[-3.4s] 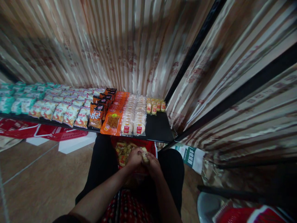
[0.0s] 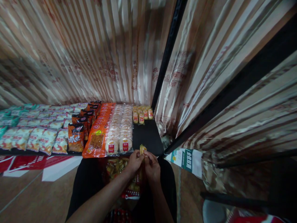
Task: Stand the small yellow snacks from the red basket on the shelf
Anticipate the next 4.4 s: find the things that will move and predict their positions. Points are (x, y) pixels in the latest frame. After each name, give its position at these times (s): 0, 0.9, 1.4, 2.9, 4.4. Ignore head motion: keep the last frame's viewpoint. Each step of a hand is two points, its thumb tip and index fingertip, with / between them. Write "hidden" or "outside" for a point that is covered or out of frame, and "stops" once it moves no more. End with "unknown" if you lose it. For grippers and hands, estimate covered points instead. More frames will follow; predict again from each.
small yellow snack pack: (142, 152) (144, 153) (145, 149) (150, 132) (149, 118)
left hand: (143, 155)/(143, 155) (141, 155)/(143, 153) (143, 150)/(145, 148) (146, 133)/(148, 131) (148, 122)/(149, 121)
right hand: (146, 155)/(143, 153) (147, 157)/(145, 153) (150, 152)/(147, 149) (152, 135)/(153, 132) (149, 124)/(151, 119)

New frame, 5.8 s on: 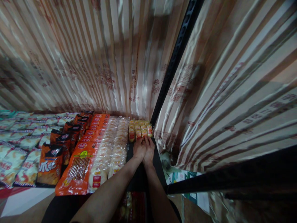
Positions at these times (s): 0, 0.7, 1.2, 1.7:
right hand: (145, 143)/(145, 137) (145, 148)/(145, 141) (143, 160)/(141, 153) (139, 176)/(137, 168)

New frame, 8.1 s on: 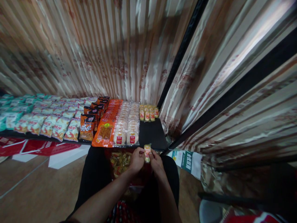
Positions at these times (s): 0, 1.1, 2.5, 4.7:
small yellow snack pack: (148, 153) (152, 140) (157, 129) (158, 117)
left hand: (145, 155)/(146, 153) (150, 143)/(150, 140) (155, 132)/(156, 130) unknown
right hand: (149, 152)/(147, 148) (155, 143)/(154, 141) (157, 133)/(158, 130) (156, 125)/(157, 120)

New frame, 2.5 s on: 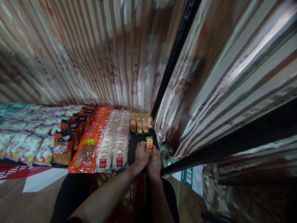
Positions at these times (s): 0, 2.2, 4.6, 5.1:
small yellow snack pack: (149, 144) (152, 127) stops
right hand: (150, 151)/(151, 145) (149, 137)/(151, 130) unknown

